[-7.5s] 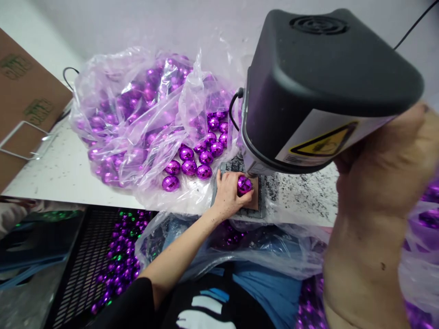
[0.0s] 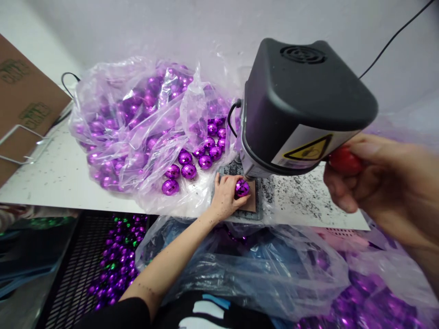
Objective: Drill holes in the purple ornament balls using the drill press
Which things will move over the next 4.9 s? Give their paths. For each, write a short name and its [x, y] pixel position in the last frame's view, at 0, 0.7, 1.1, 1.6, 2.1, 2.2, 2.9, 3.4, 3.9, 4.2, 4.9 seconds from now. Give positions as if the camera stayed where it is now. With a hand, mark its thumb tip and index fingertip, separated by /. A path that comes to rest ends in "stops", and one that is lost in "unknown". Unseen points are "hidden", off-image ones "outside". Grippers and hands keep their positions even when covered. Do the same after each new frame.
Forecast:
drill press lever with red knob: [345, 161] [307, 200] [300, 202] [330, 172] hidden hidden hidden hidden hidden hidden [302, 197]
purple ornament ball: [205, 162] [205, 162] [205, 162] [205, 162] [205, 162] [205, 162] [222, 184] [236, 186] [241, 187] stops
left hand: [247, 195]/[243, 181] [247, 194]/[242, 181] [246, 194]/[242, 181] [247, 194]/[243, 181] [234, 235]/[228, 199] [221, 195]/[217, 174] [221, 183]/[224, 174] [241, 193]/[235, 176] [248, 196]/[242, 180] stops
right hand: [350, 148]/[329, 167] [314, 191]/[297, 192] [303, 196]/[292, 191] [337, 153]/[316, 169] [343, 119]/[341, 150] [342, 118]/[344, 150] [340, 112]/[337, 145] [342, 112]/[337, 144] [353, 108]/[326, 140] [347, 133]/[322, 159] [302, 189]/[293, 189]

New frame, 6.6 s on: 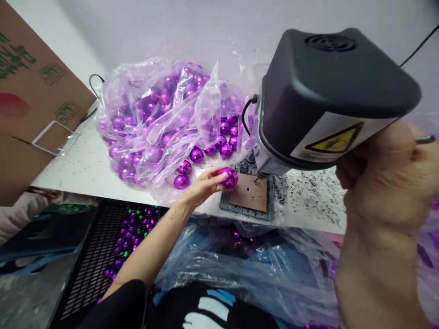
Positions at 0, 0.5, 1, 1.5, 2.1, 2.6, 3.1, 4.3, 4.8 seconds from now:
drill press lever with red knob: hidden hidden hidden [325, 192] [321, 193] [307, 194] [360, 152] hidden hidden
purple ornament ball: [228, 178] [247, 186] [253, 186] [252, 186] [252, 186] [253, 186] [249, 190] hidden hidden
purple ornament ball: [181, 182] [181, 182] [181, 182] [181, 182] [181, 182] [181, 182] [181, 182] [238, 186] [253, 186]
left hand: [227, 173]/[232, 169] [253, 192]/[249, 176] [258, 193]/[254, 179] [258, 193]/[253, 179] [258, 193]/[253, 178] [258, 192]/[253, 179] [257, 202]/[250, 184] [247, 193]/[241, 175] [260, 196]/[253, 179]
right hand: [376, 118]/[347, 147] [389, 82]/[342, 125] [392, 96]/[349, 137] [325, 187]/[316, 180] [318, 192]/[312, 180] [310, 196]/[302, 184] [387, 127]/[343, 153] unknown

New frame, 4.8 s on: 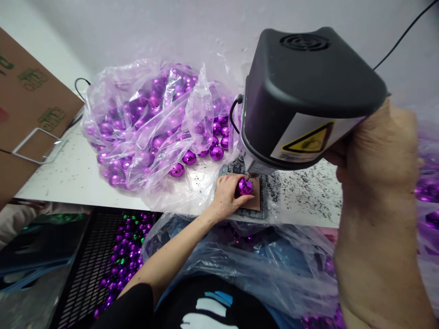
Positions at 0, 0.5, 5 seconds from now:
purple ornament ball: [177, 170] [177, 170] [246, 185]

